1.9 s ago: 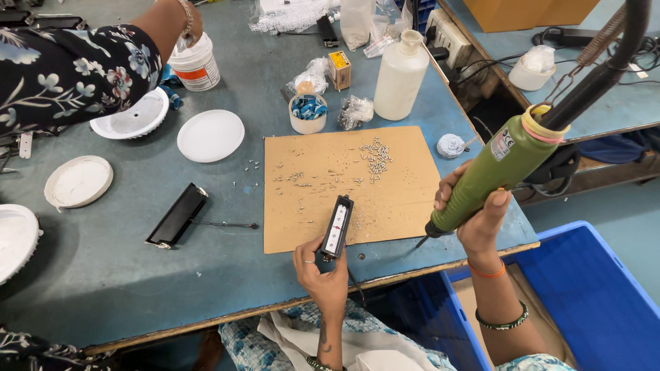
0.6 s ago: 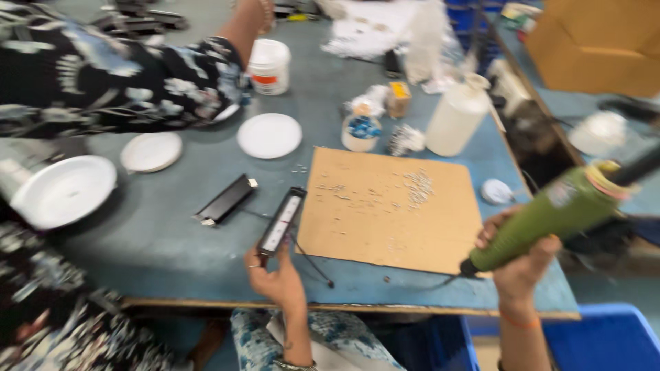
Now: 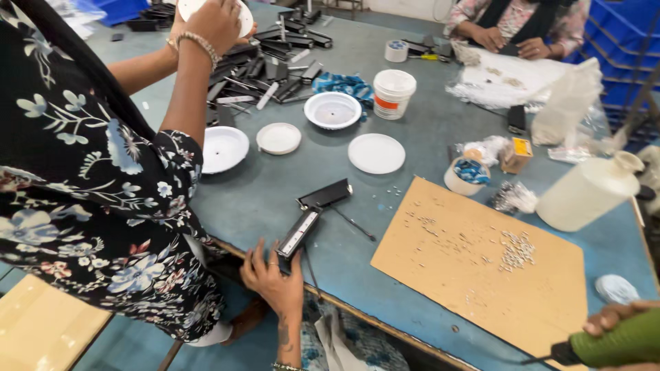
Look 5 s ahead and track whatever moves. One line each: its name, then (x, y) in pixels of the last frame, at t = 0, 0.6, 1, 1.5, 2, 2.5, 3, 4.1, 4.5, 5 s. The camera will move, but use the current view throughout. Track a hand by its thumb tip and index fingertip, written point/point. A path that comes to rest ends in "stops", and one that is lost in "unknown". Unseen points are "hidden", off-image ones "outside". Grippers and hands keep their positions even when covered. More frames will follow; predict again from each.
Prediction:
green electric screwdriver: (624, 342) (614, 333) (659, 333) outside outside outside outside outside outside outside
black LED light housing with cable: (325, 194) (325, 194) (331, 195) (338, 194) (399, 217) (466, 319) (472, 364) (484, 295) stops
left hand: (296, 253)/(275, 245) (297, 243)/(266, 224) (323, 201)/(295, 205) (330, 196)/(311, 194) (386, 229)/(373, 208) (436, 325)/(430, 294) (440, 355)/(441, 323) (476, 312)/(467, 278) (422, 252)/(424, 246) (437, 232)/(438, 228)
right hand: outside/(614, 302) (659, 291)/(615, 277) outside/(636, 315) outside/(633, 324) outside/(637, 321) outside/(658, 331) outside/(655, 321) outside outside outside

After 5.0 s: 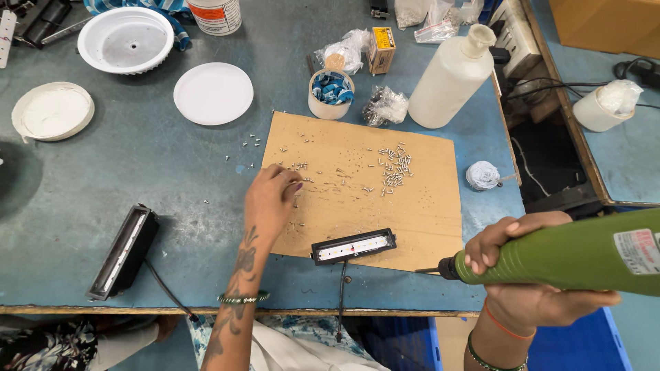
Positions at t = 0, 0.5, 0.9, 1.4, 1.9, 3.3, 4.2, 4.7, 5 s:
green electric screwdriver: (562, 256) (581, 257) (622, 272) (642, 315) (622, 314) (613, 271) (552, 205) (547, 203) (537, 208)
black LED light housing with cable: (353, 246) (353, 246) (353, 246) (353, 246) (353, 246) (353, 246) (367, 243) stops
left hand: (298, 185)/(298, 179) (307, 177)/(306, 171) (305, 231)/(303, 221) (379, 300)/(370, 284) (379, 307)/(373, 290) (382, 283)/(366, 259) (369, 254)/(366, 229) stops
right hand: (623, 301)/(519, 235) (636, 308)/(524, 235) outside/(536, 255) outside/(554, 297) outside/(533, 289) outside/(559, 250) (638, 260)/(503, 191) (632, 257)/(498, 191) (587, 261)/(485, 189)

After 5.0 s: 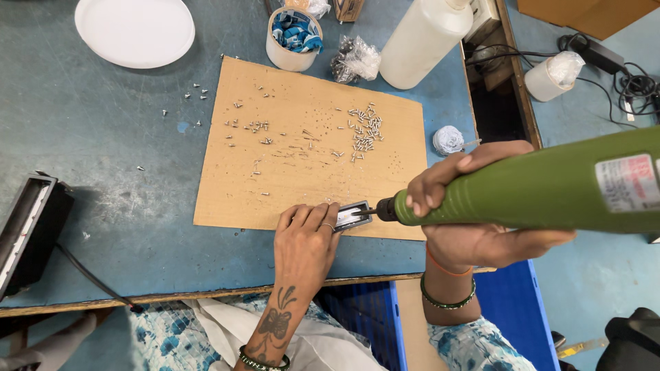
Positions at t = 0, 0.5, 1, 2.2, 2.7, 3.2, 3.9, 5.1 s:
green electric screwdriver: (531, 190) (526, 182) (568, 200) (635, 204) outside (623, 230) (605, 243) (593, 231)
black LED light housing with cable: (336, 218) (336, 220) (330, 220) (326, 233) stops
left hand: (336, 233)/(335, 203) (337, 234)/(336, 205) (340, 228)/(325, 197) (275, 186)/(276, 175) (258, 211)/(257, 203) (336, 270)/(345, 249) (354, 278)/(346, 273) (337, 255)/(300, 224)
right hand: (585, 246)/(473, 167) (578, 232)/(465, 165) outside/(530, 180) outside/(553, 179) outside/(636, 214) outside/(581, 215) outside/(564, 234) outside/(536, 211)

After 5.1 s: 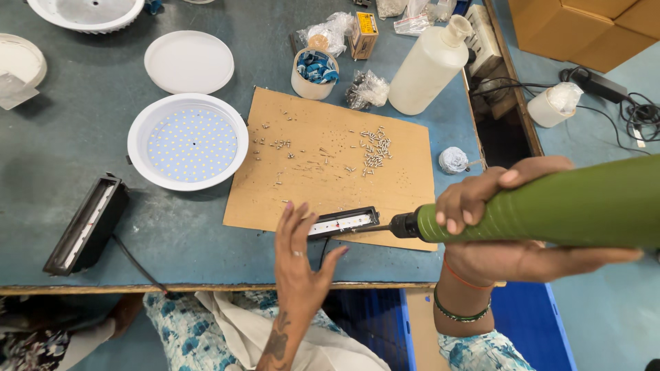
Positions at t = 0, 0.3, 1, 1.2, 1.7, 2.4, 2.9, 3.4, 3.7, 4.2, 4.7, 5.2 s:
green electric screwdriver: (547, 208) (523, 186) (506, 178) (505, 176) (499, 180) (528, 188) (543, 199) (549, 199) (553, 202) (567, 199) (571, 217) (559, 212)
left hand: (344, 248)/(312, 216) (330, 240)/(312, 204) (331, 239)/(314, 207) (330, 240)/(316, 208) (331, 241)/(316, 211) (303, 218)/(296, 202) (280, 172)/(281, 165) (290, 155)/(287, 150) (300, 154)/(294, 148) (305, 161)/(300, 157) (334, 241)/(321, 230) (332, 243)/(322, 236)
right hand: (652, 265)/(503, 196) (589, 230)/(475, 174) (567, 219)/(464, 167) (565, 218)/(463, 163) (536, 224)/(448, 169) (609, 238)/(493, 178) (621, 253)/(501, 185) (619, 253)/(504, 185) (625, 255)/(504, 190) (653, 252)/(513, 186) outside/(534, 200) outside/(522, 199)

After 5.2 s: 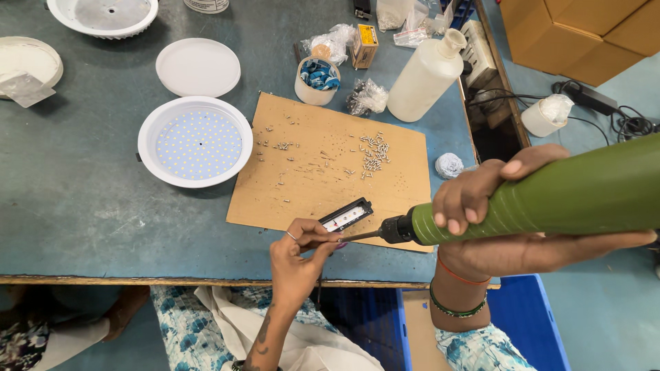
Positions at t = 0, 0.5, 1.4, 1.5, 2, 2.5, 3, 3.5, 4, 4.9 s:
green electric screwdriver: (541, 200) (543, 200) (491, 186) (488, 187) (472, 180) (456, 174) (535, 184) (536, 196) (536, 198) (501, 204)
left hand: (333, 239)/(323, 232) (337, 238)/(319, 228) (324, 243)/(319, 217) (323, 243)/(319, 217) (322, 244)/(319, 218) (325, 244)/(319, 217) (297, 190)/(300, 178) (289, 161)/(292, 158) (298, 191)/(301, 185) (316, 251)/(295, 231)
right hand: outside/(508, 188) outside/(509, 188) (520, 226)/(432, 177) (518, 226)/(431, 178) (490, 221)/(413, 174) (477, 216)/(400, 173) (610, 232)/(486, 174) (594, 241)/(488, 178) (620, 246)/(489, 192) (602, 258)/(453, 198)

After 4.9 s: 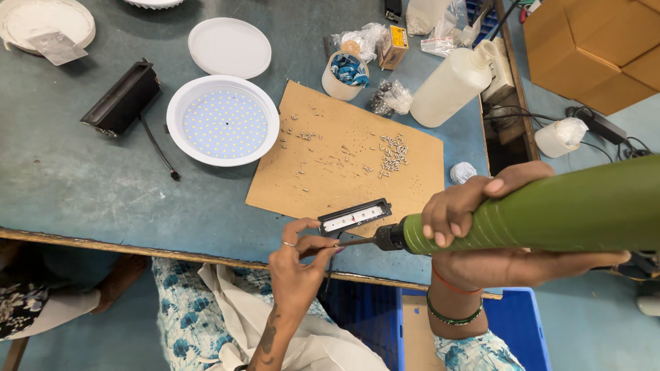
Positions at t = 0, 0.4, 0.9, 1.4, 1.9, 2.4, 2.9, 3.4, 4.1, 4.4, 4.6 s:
green electric screwdriver: (541, 213) (542, 208) (507, 189) (492, 187) (466, 165) (465, 171) (496, 191) (483, 190) (482, 182) (472, 187) (453, 160)
left hand: (333, 245)/(315, 223) (344, 248)/(321, 212) (338, 236)/(318, 201) (337, 235)/(316, 199) (333, 234)/(319, 205) (332, 233)/(320, 207) (331, 239)/(334, 209) (330, 240)/(343, 213) (333, 237)/(327, 199) (333, 238)/(327, 203) (332, 236)/(329, 209)
right hand: (638, 274)/(496, 203) (633, 268)/(491, 197) (538, 234)/(447, 175) (517, 230)/(437, 173) (488, 205)/(411, 162) (492, 212)/(412, 167) (523, 238)/(441, 178) (503, 237)/(429, 177) (500, 228)/(427, 174) (491, 228)/(419, 172) (476, 205)/(404, 160)

